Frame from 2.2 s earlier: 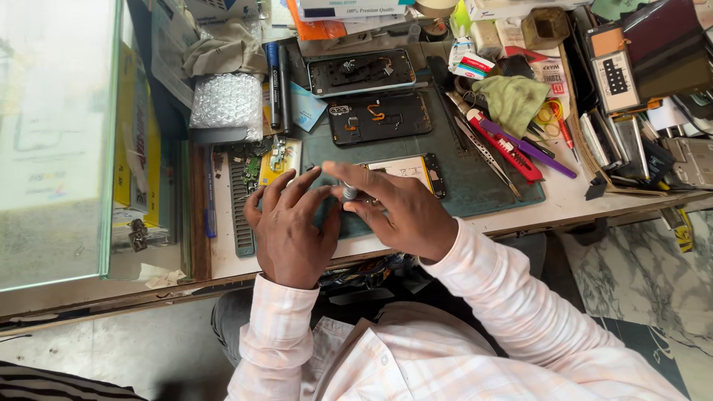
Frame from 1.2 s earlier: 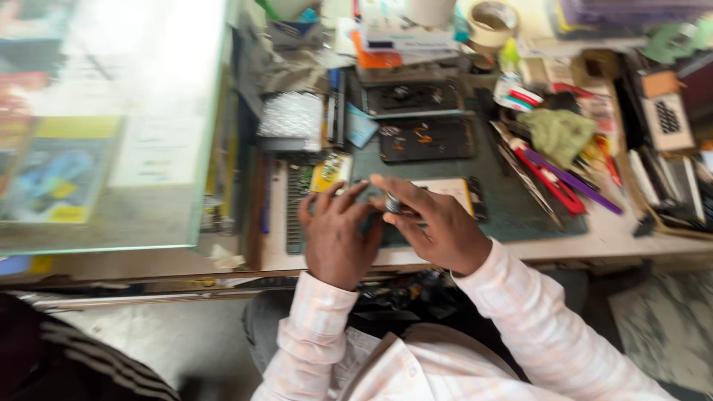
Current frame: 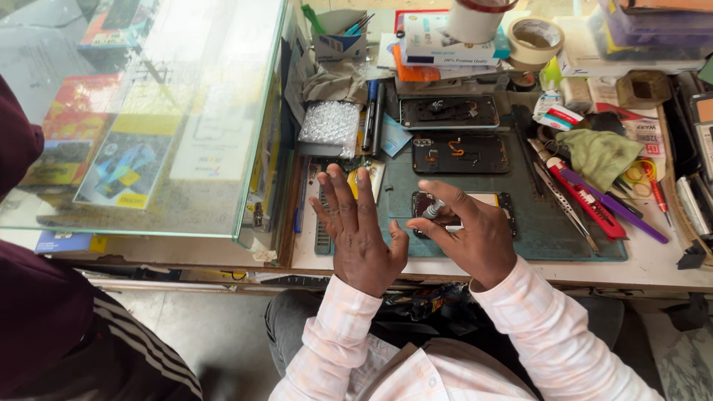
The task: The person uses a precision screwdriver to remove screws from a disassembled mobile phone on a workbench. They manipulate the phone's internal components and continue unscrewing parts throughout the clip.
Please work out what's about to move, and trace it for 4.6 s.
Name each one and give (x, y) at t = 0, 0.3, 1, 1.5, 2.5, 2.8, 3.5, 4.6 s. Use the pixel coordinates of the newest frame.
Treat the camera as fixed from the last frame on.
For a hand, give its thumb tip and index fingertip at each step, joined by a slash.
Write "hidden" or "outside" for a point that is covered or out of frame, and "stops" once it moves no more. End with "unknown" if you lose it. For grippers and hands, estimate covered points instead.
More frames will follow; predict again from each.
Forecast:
silver-grey precision screwdriver: (433, 209) (433, 206) (435, 211) (400, 247) (504, 133) (505, 142) (452, 196) (444, 207)
left hand: (392, 223)/(357, 171) (391, 225)/(365, 167) (391, 225)/(374, 165) (406, 219)/(386, 165) (400, 220)/(400, 183) (406, 219)/(404, 185) (414, 229)/(414, 217) (412, 229)/(412, 224)
right hand: (415, 227)/(427, 180) (420, 231)/(426, 180) (423, 225)/(428, 181) (390, 258)/(396, 229) (487, 146)/(505, 104) (487, 154)/(515, 105) (446, 208)/(465, 158) (436, 220)/(451, 176)

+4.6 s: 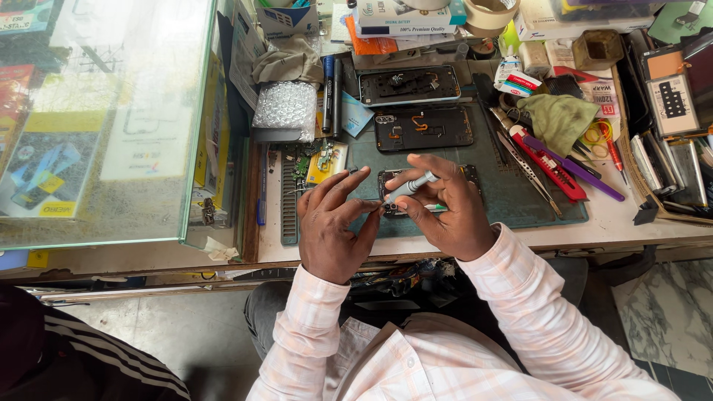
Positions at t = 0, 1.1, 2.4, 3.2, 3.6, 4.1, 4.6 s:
silver-grey precision screwdriver: (408, 188) (414, 189) (401, 187) (402, 190) (402, 194) (404, 195) (455, 136)
left hand: (378, 214)/(377, 209) (375, 213)/(375, 201) (377, 214)/(377, 204) (411, 238)/(357, 161) (401, 225)/(369, 172) (393, 217)/(372, 183) (392, 216)/(374, 187)
right hand: (401, 203)/(412, 156) (404, 201)/(412, 156) (395, 206)/(390, 161) (399, 210)/(391, 159) (396, 211)/(392, 163) (398, 209)/(388, 166) (436, 156)/(463, 97)

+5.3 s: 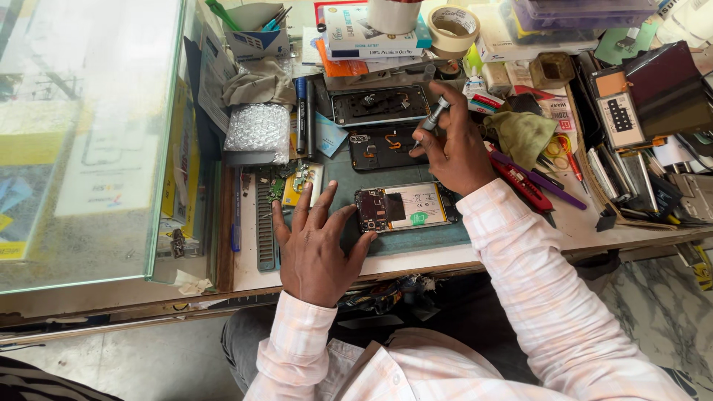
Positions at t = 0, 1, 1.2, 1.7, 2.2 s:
right hand: (416, 132)/(435, 84) (426, 124)/(455, 79) (422, 125)/(450, 79) (426, 127)/(452, 80) (421, 131)/(447, 87)

